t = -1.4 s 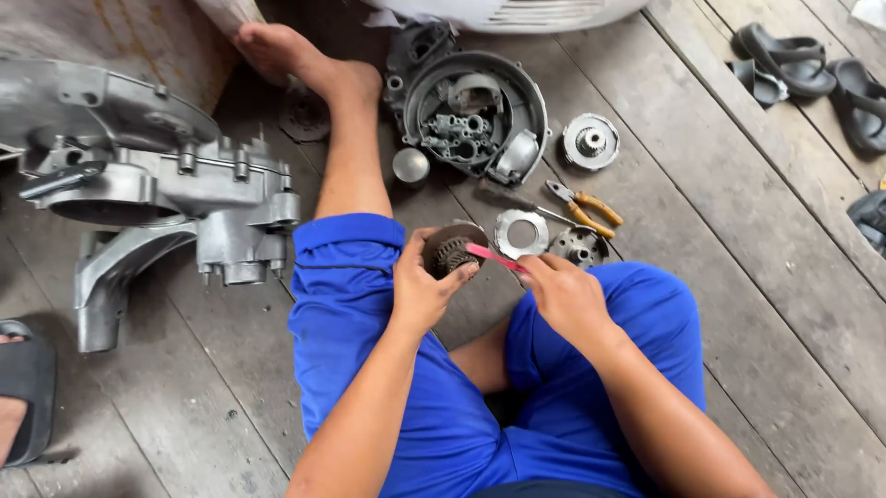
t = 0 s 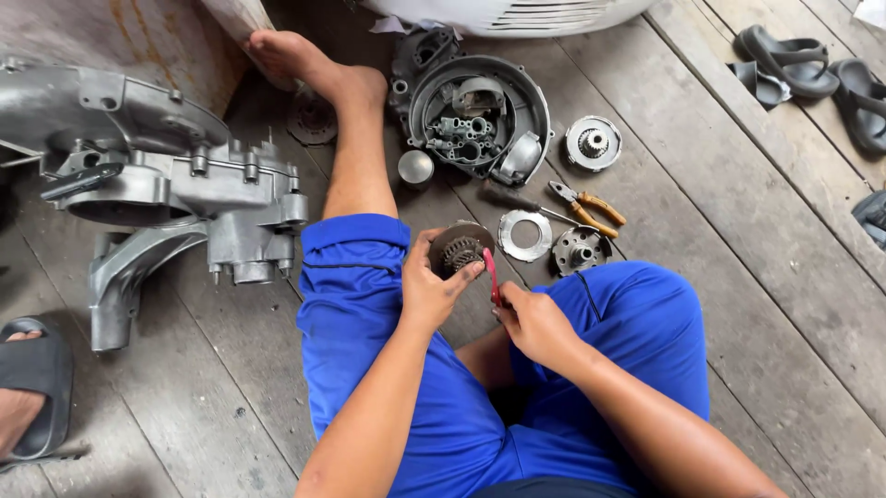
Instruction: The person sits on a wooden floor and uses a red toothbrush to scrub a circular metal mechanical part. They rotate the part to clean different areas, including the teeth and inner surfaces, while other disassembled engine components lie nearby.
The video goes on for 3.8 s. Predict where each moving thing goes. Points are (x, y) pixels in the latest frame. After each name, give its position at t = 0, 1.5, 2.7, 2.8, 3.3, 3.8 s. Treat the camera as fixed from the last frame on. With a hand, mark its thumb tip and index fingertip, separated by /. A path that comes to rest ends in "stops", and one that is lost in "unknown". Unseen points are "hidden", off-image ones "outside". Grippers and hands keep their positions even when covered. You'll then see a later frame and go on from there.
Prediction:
red toothbrush: (496, 290) (479, 304) (482, 297) (480, 315) (487, 306) (480, 323)
left hand: (478, 261)/(449, 232) (466, 251)/(433, 232) (475, 243)/(446, 225) (473, 241)/(444, 225) (480, 252)/(448, 222) (477, 251)/(439, 230)
right hand: (497, 307)/(501, 301) (471, 328)/(481, 321) (474, 320)/(476, 311) (474, 330)/(478, 322) (481, 323)/(478, 310) (477, 332)/(478, 322)

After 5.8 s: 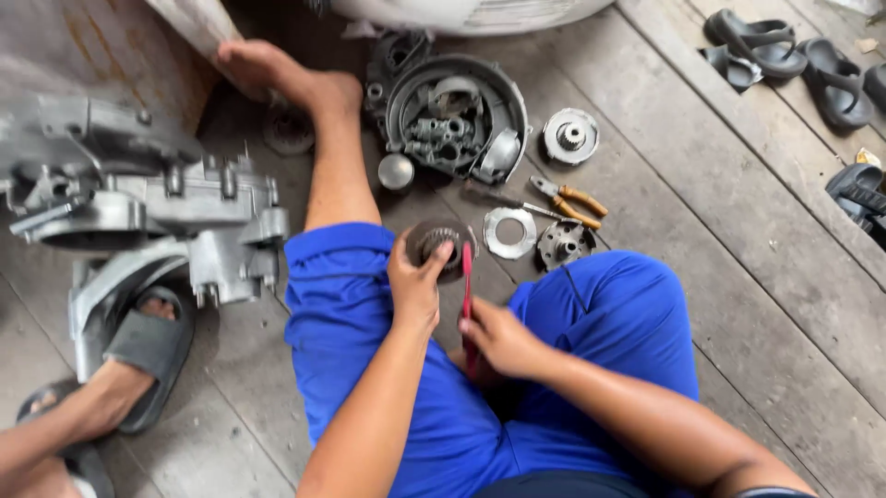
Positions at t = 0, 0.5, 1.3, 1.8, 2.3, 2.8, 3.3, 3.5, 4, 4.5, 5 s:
red toothbrush: (468, 297) (477, 280) (483, 288) (489, 277) (489, 270) (490, 272) (489, 265) (504, 246) (541, 200) (548, 219) (550, 225)
round metal gear with dark disc: (440, 249) (441, 250) (437, 256) (446, 264) (450, 261) (453, 271) (459, 289) (453, 281) (440, 247) (470, 264) (473, 256)
left hand: (453, 245)/(424, 227) (443, 248)/(419, 236) (446, 246)/(423, 223) (453, 251)/(427, 231) (454, 256)/(432, 233) (468, 257)/(454, 238) (456, 250)/(454, 258) (439, 248)/(444, 245) (430, 237)/(423, 224) (479, 267)/(462, 239) (475, 249)/(465, 235)
right hand: (459, 327)/(465, 324) (474, 308)/(481, 314) (487, 307)/(486, 319) (493, 293)/(489, 307) (496, 288)/(517, 305) (500, 292)/(526, 303) (512, 279)/(517, 277) (529, 265)/(523, 259) (561, 237)/(559, 224) (585, 228)/(581, 222) (595, 212)/(586, 216)

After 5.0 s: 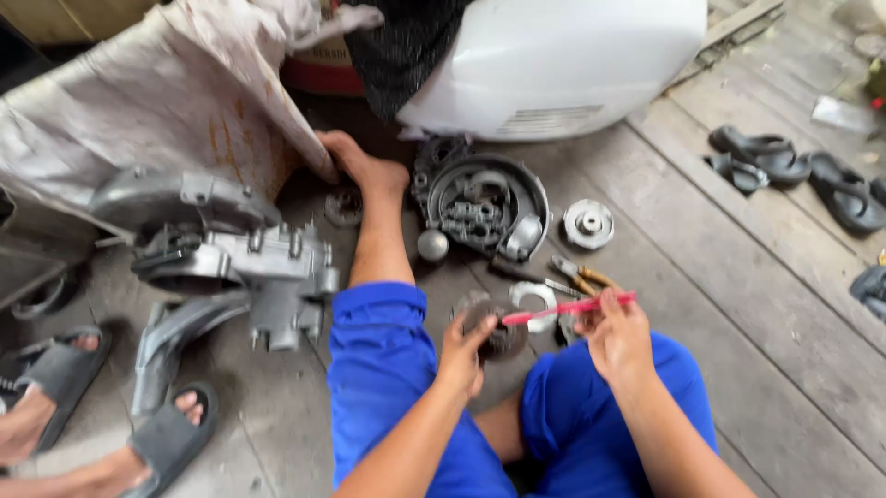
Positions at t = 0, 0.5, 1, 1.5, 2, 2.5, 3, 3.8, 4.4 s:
red toothbrush: (568, 308) (545, 327) (555, 323) (545, 322) (560, 315) (540, 317) (543, 315) (554, 312) (503, 320)
round metal gear with dark disc: (496, 332) (509, 346) (505, 348) (505, 345) (495, 345) (500, 348) (499, 346) (487, 347) (478, 344)
left hand: (497, 325)/(489, 312) (518, 349)/(511, 329) (516, 353)/(511, 328) (513, 345)/(506, 324) (487, 319)/(493, 320) (499, 325)/(496, 324) (490, 321)/(491, 320) (480, 317)/(482, 317) (465, 317)/(466, 320)
right hand: (608, 299)/(600, 303) (582, 312)/(572, 314) (587, 308)/(579, 310) (582, 307)/(573, 309) (593, 301)/(584, 302) (577, 303)/(567, 305) (582, 304)/(572, 305) (586, 301)/(576, 301) (656, 339)/(647, 311)

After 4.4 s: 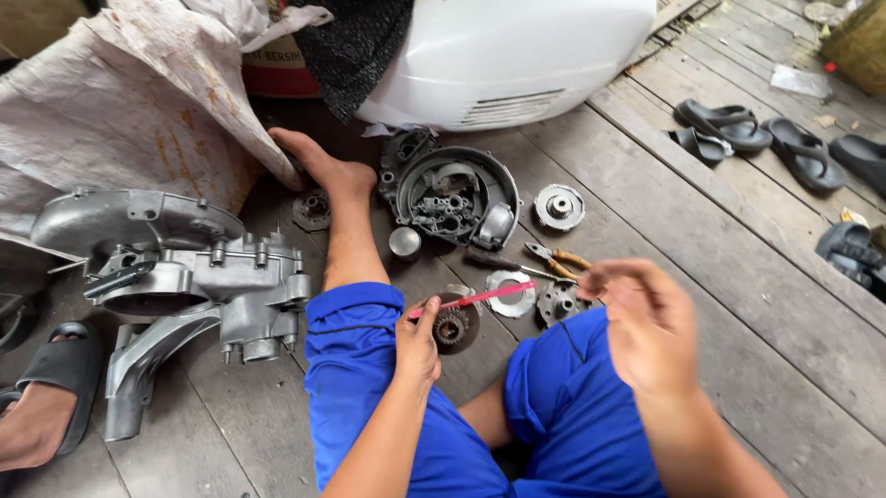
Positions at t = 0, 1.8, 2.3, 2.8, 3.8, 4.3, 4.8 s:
red toothbrush: (473, 299) (471, 309) (477, 308) (484, 312) (508, 296) (497, 311) (480, 322)
left hand: (436, 301)/(437, 303) (446, 302)/(441, 304) (446, 302)/(442, 304) (451, 308)/(449, 315) (434, 309)/(435, 292) (452, 318)/(446, 305) (303, 146)/(289, 128)

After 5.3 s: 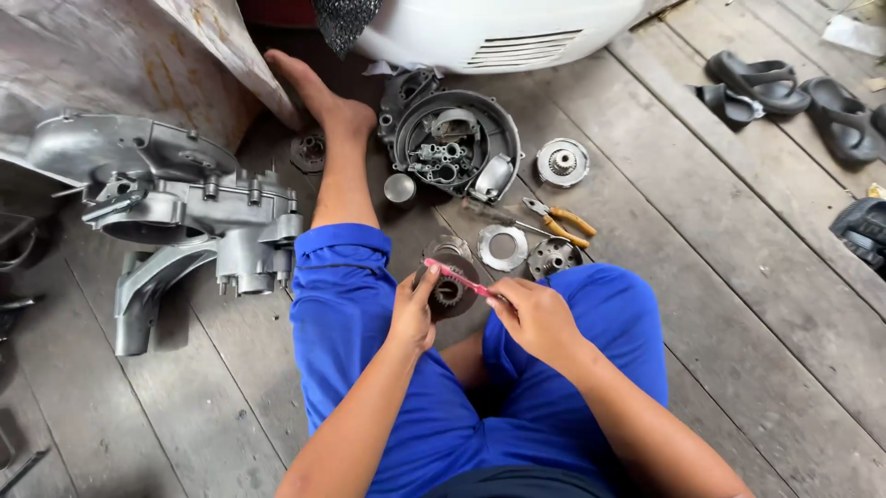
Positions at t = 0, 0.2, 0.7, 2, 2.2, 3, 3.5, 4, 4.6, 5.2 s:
red toothbrush: (468, 284) (485, 354) outside (483, 171) (506, 173) (521, 172) (517, 161) (536, 156) (543, 156) (533, 163)
round metal gear with dark disc: (448, 288) (455, 346) (493, 480) (423, 132) (417, 127) (445, 148) (478, 170) (468, 162) (474, 170) (470, 181)
left hand: (436, 265)/(440, 275) (439, 320)/(443, 321) (448, 451)/(470, 437) (358, 138)/(395, 120) (366, 129)/(395, 116) (443, 153)/(434, 133) (481, 164)/(476, 145) (488, 175)/(483, 156) (490, 173)/(488, 154) (484, 178)/(488, 163)
right hand: (490, 299)/(488, 296) (500, 372)/(497, 366) (432, 309)/(448, 276) (494, 190)/(484, 174) (512, 184)/(507, 171) (537, 181)/(531, 170) (535, 169)/(524, 163) (551, 163)/(539, 156) (560, 163)/(549, 157) (549, 165)/(539, 158)

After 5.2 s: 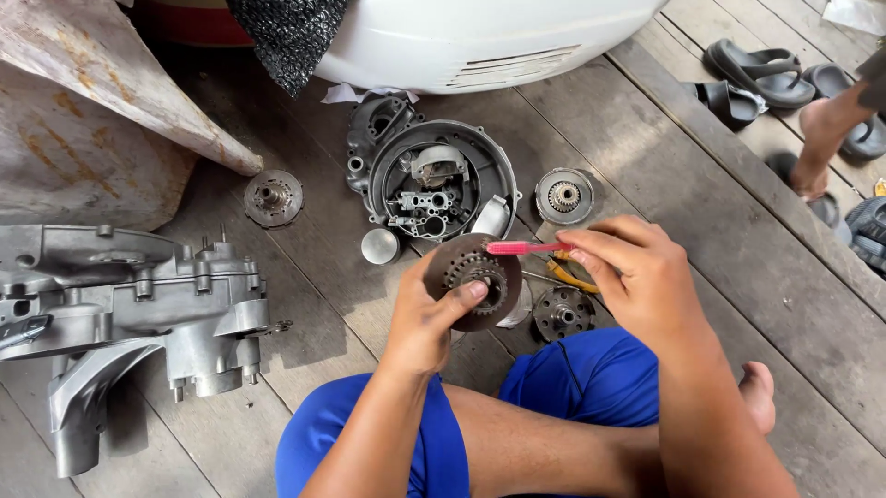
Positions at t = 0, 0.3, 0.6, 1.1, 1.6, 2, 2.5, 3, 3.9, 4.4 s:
red toothbrush: (547, 248) (542, 243) (540, 249) (540, 255) (544, 236) (516, 283) (522, 275) (523, 260) (538, 248) (534, 256)
round metal gear with dark disc: (472, 282) (465, 273) (466, 278) (487, 280) (441, 249) (416, 265) (422, 270) (464, 267) (474, 260) (481, 282)
left hand: (492, 286)/(491, 251) (487, 279)/(482, 247) (493, 287)/(486, 255) (516, 296)/(506, 262) (411, 251)/(429, 220) (356, 269)/(382, 193) (355, 274)/(417, 203) (400, 253)/(454, 203) (447, 239)/(484, 216) (472, 269)/(496, 227)
right hand: (567, 251)/(553, 242) (563, 250)/(550, 241) (557, 256)/(546, 246) (563, 256)/(553, 246) (554, 250)/(549, 238) (527, 284)/(526, 274) (539, 282)/(536, 276) (539, 281)/(534, 277) (556, 267)/(553, 256) (555, 272)/(550, 262)

